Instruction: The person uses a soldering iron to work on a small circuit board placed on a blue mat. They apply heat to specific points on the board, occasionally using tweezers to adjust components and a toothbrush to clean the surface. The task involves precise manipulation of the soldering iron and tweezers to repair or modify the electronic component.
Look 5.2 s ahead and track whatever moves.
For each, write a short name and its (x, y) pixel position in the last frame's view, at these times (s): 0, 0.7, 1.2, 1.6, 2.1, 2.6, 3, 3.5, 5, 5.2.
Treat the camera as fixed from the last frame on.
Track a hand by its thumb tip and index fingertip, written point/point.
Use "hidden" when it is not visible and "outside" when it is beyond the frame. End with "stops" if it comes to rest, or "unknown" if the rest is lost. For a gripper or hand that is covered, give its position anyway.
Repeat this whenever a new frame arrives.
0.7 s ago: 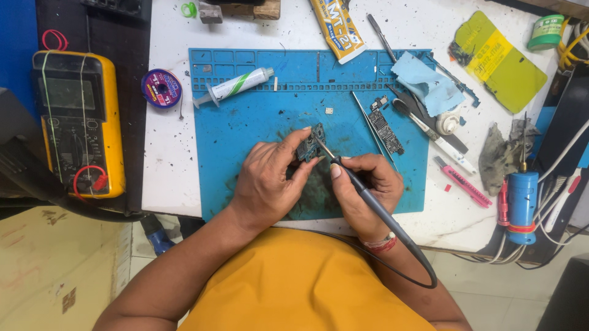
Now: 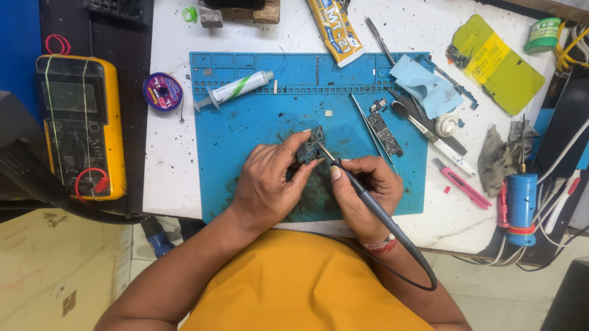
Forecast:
small squarish circuit board: (311, 147) (311, 148) (317, 153) (317, 153) (317, 149) (316, 149) (316, 149) (316, 148) (317, 167) (315, 171)
corded soldering iron with grey handle: (366, 198) (365, 197) (388, 192) (371, 198) (370, 196) (368, 195) (368, 195) (368, 195) (385, 205) (421, 216)
left hand: (314, 166)/(307, 134) (314, 166)/(308, 134) (320, 172)/(311, 133) (312, 171)/(310, 141) (313, 171)/(314, 148) (313, 170)/(313, 147) (313, 170)/(313, 147) (313, 170)/(313, 147) (310, 189)/(311, 159) (347, 239)/(340, 190)
right hand: (338, 170)/(347, 165) (337, 170)/(345, 165) (362, 167)/(370, 158) (343, 173)/(352, 169) (342, 171)/(352, 168) (340, 170)/(350, 168) (341, 169)/(351, 168) (341, 168)/(349, 166) (360, 167)/(367, 163) (415, 189)/(415, 170)

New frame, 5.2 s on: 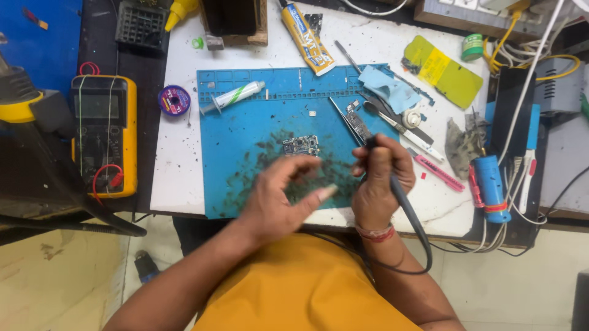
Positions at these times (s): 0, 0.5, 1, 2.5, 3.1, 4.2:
corded soldering iron with grey handle: (388, 175) (427, 159) (396, 179) (346, 185) stops
left hand: (330, 201)/(322, 161) (397, 266)/(406, 221) (333, 214)/(335, 190) (297, 160)/(296, 143) stops
right hand: (380, 152)/(379, 138) (483, 163)/(429, 138) (395, 154)/(384, 137) (319, 163)/(327, 162) stops

